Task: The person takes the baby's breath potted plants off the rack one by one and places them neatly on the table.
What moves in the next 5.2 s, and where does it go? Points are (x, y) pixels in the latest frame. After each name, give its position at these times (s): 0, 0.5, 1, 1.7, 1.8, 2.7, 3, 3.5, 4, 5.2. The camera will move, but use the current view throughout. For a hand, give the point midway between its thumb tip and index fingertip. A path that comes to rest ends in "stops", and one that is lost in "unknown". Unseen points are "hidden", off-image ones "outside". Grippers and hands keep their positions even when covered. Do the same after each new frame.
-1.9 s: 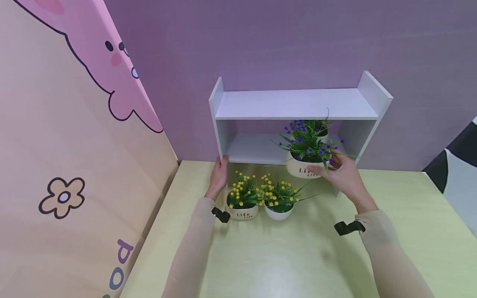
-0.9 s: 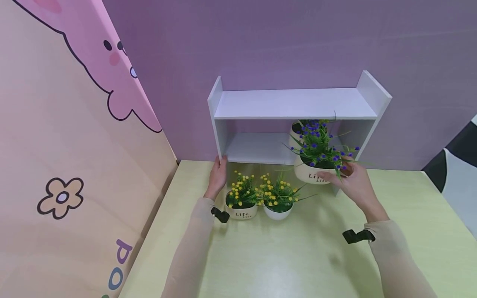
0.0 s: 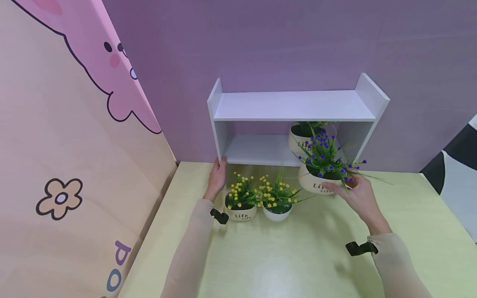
purple-flowered plant in cream oval pot: (323, 171) (325, 174) (327, 178) (329, 189) (330, 190) (321, 202) (318, 206) stops
right hand: (338, 179) (346, 188) (347, 193) (347, 201) (346, 202) (333, 203) (331, 204) (331, 205) (330, 206) (335, 205)

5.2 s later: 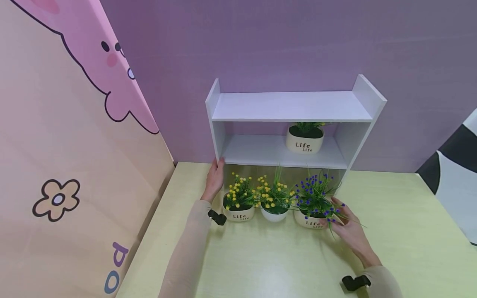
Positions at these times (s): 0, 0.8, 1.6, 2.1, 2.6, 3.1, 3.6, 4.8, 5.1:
right hand: (333, 205) (334, 203) (341, 198) (343, 193) (344, 188) (343, 182) (344, 175) (339, 154) (336, 150)

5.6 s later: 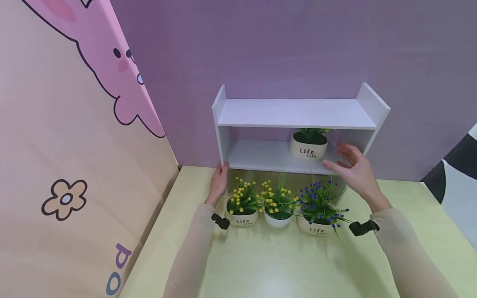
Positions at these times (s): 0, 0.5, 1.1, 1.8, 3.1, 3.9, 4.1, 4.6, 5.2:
right hand: (338, 152) (332, 148) (328, 144) (324, 142) (320, 145) (320, 147) (321, 148) (325, 148) (326, 151)

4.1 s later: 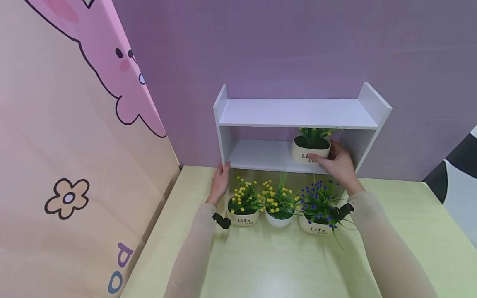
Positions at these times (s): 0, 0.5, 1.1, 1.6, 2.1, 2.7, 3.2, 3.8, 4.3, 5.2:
yellow-flowered plant in cream oval pot: (312, 146) (312, 149) (312, 152) (313, 153) (315, 156) (316, 158) (320, 160) (324, 162) (328, 162) (336, 164)
right hand: (322, 147) (326, 148) (327, 151) (328, 153) (330, 156) (332, 158) (336, 160) (341, 163) (344, 164) (353, 167)

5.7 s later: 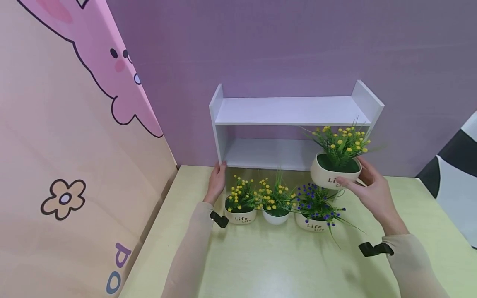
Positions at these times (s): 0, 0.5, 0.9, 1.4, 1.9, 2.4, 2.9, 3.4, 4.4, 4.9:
yellow-flowered plant in cream oval pot: (337, 163) (342, 164) (348, 163) (358, 163) (365, 166) (371, 172) (376, 177) (378, 183) (370, 197) (368, 205)
right hand: (354, 166) (360, 168) (366, 167) (377, 167) (383, 172) (388, 177) (393, 181) (394, 188) (386, 201) (384, 207)

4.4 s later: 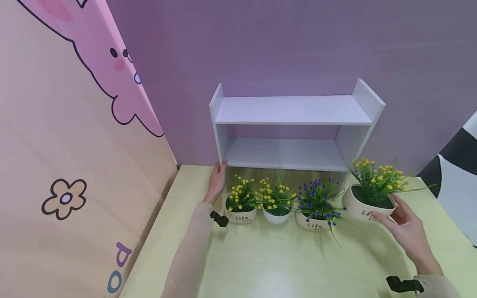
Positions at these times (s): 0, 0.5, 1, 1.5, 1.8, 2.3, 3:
yellow-flowered plant in cream oval pot: (371, 196) (368, 204) (364, 211) (360, 215) stops
right hand: (387, 200) (385, 207) (379, 213) (377, 216) stops

